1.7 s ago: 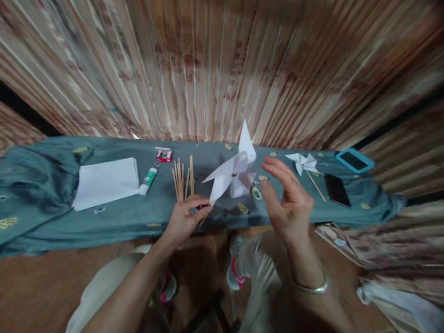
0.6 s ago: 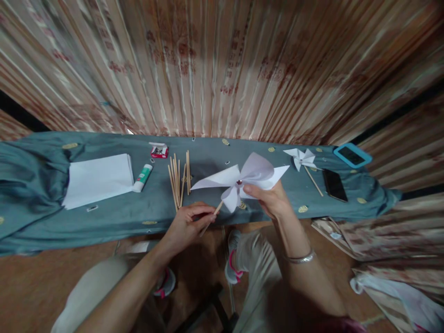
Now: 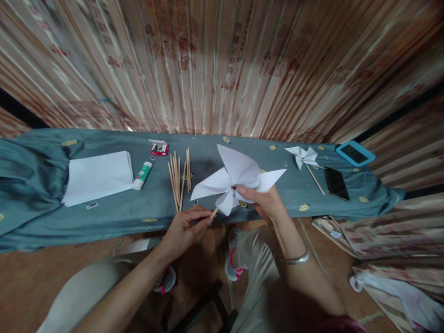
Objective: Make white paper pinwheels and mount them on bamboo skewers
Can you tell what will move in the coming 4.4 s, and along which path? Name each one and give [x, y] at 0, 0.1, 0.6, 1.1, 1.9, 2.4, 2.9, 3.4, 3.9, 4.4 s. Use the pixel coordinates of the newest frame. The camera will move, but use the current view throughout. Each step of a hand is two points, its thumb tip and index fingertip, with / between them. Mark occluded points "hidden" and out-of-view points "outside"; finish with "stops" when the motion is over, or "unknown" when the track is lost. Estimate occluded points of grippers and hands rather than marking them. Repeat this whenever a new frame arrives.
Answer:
white paper pinwheel on a bamboo skewer: [234, 187] [234, 187] [231, 183] [230, 181] [229, 183] [227, 185] [227, 180] stops
left hand: [213, 220]/[219, 218] [213, 221]/[218, 219] [215, 224]/[217, 223] [221, 226]/[222, 223] [219, 224]/[222, 224] [220, 222]/[223, 224] [219, 212]/[221, 222] [218, 214]/[221, 225] stops
right hand: [235, 190]/[234, 182] [246, 187]/[240, 175] [242, 189]/[235, 169] [231, 192]/[226, 174] [229, 184]/[228, 170] [227, 183]/[227, 175] [228, 179]/[225, 171] [228, 180]/[225, 172] [227, 180]/[224, 175] [227, 180]/[224, 175]

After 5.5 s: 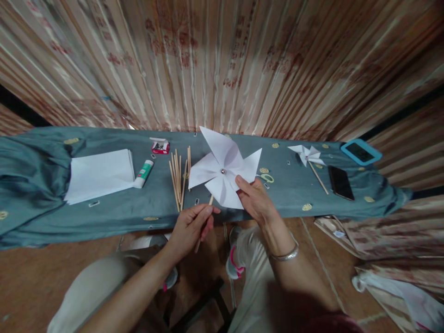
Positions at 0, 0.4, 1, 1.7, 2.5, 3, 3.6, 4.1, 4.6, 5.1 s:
white paper pinwheel on a bamboo skewer: [223, 172] [214, 158] [220, 149] [216, 152] [227, 148] [232, 153] [228, 163] [228, 155] [219, 154] [232, 160]
left hand: [217, 206]/[219, 215] [202, 192]/[209, 190] [197, 185]/[198, 186] [196, 185]/[194, 183] [200, 189]/[200, 186] [204, 193]/[204, 190] [205, 193]/[204, 190] [205, 195]/[205, 192] [202, 192]/[201, 190] [207, 195]/[205, 191]
right hand: [235, 176]/[228, 171] [250, 170]/[251, 159] [263, 159]/[263, 132] [228, 205]/[209, 212] [234, 241]/[219, 259] [266, 141]/[236, 107] [250, 236]/[216, 227] [273, 135]/[257, 104] [231, 260]/[196, 264] [259, 136]/[232, 109]

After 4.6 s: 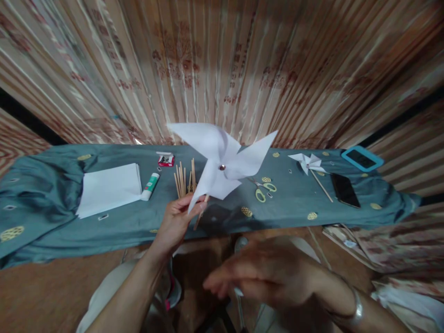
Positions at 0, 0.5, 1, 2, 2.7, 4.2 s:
white paper pinwheel on a bamboo skewer: [222, 166] [234, 172] [228, 155] [288, 161] [305, 160] [294, 163]
left hand: [207, 204]/[206, 201] [212, 206]/[210, 202] [210, 203]/[209, 199] [225, 198]/[222, 190] [223, 200]/[220, 193] [224, 201]/[221, 194]
right hand: [238, 272]/[204, 276] [259, 154]/[234, 133] unknown

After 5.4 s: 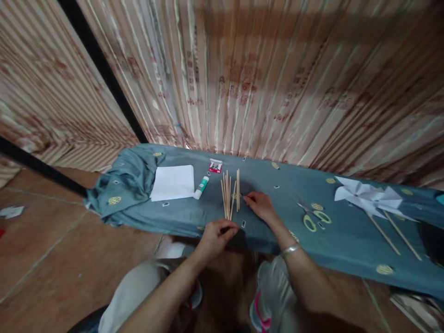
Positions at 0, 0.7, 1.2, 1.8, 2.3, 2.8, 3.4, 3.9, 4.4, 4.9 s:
square sheet of white paper: [173, 182] [173, 182] [173, 182] [173, 182] [171, 180] [170, 178] [171, 178] [197, 188] [258, 206] [268, 220]
left hand: [237, 231]/[241, 233] [187, 197]/[181, 185] [183, 193]/[183, 187] [183, 193]/[182, 187] [181, 189]/[182, 187] [177, 189]/[180, 188] [174, 188]/[176, 189] [178, 178]/[176, 182] [244, 205]/[238, 205] [256, 217]/[238, 199]
right hand: [243, 197]/[242, 203] [244, 198]/[243, 204] [245, 198]/[243, 204] [244, 198]/[244, 204] [245, 198]/[244, 204] [244, 198]/[244, 204] [244, 198]/[244, 204] [242, 196]/[239, 189] [270, 208]/[267, 206] [279, 252]/[270, 219]

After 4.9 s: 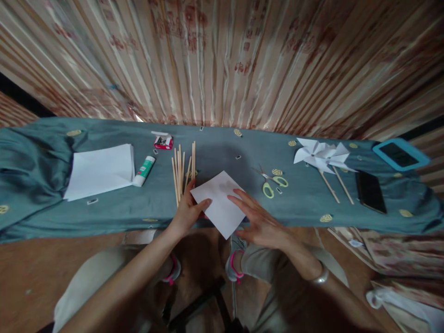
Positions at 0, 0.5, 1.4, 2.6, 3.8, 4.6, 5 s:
square sheet of white paper: [222, 203] [222, 198] [222, 191] [223, 192] [223, 191] [230, 192] [236, 191]
left hand: [212, 199]/[196, 181] [209, 212]/[212, 198] [206, 194]/[212, 182] [218, 226]/[223, 204] [221, 224]/[228, 204] [216, 222]/[223, 206] [199, 225]/[206, 208]
right hand: [238, 229]/[228, 198] [243, 215]/[226, 206] [235, 192]/[230, 183] [254, 200]/[249, 192] [233, 200]/[231, 191] [246, 198]/[245, 199] [251, 197]/[250, 198]

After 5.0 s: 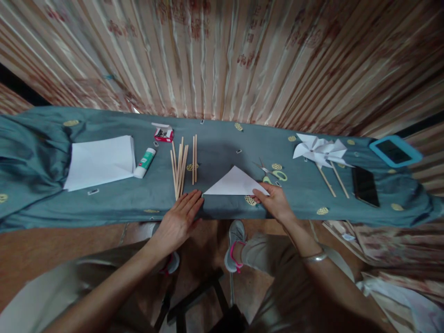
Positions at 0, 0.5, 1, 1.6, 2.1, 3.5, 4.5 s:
square sheet of white paper: [236, 184] [224, 180] [219, 178] [229, 183] [231, 180] [224, 187] [224, 196]
left hand: [199, 216]/[207, 200] [213, 187]/[208, 174] [227, 184]/[219, 167] [221, 189]/[202, 163] [211, 200]/[230, 191] [214, 200]/[219, 201] [210, 199]/[210, 204]
right hand: [251, 190]/[250, 191] [243, 199]/[235, 182] [229, 210]/[226, 185] [243, 194]/[253, 168] [243, 205]/[233, 191] [241, 191]/[238, 197] [238, 203]/[238, 208]

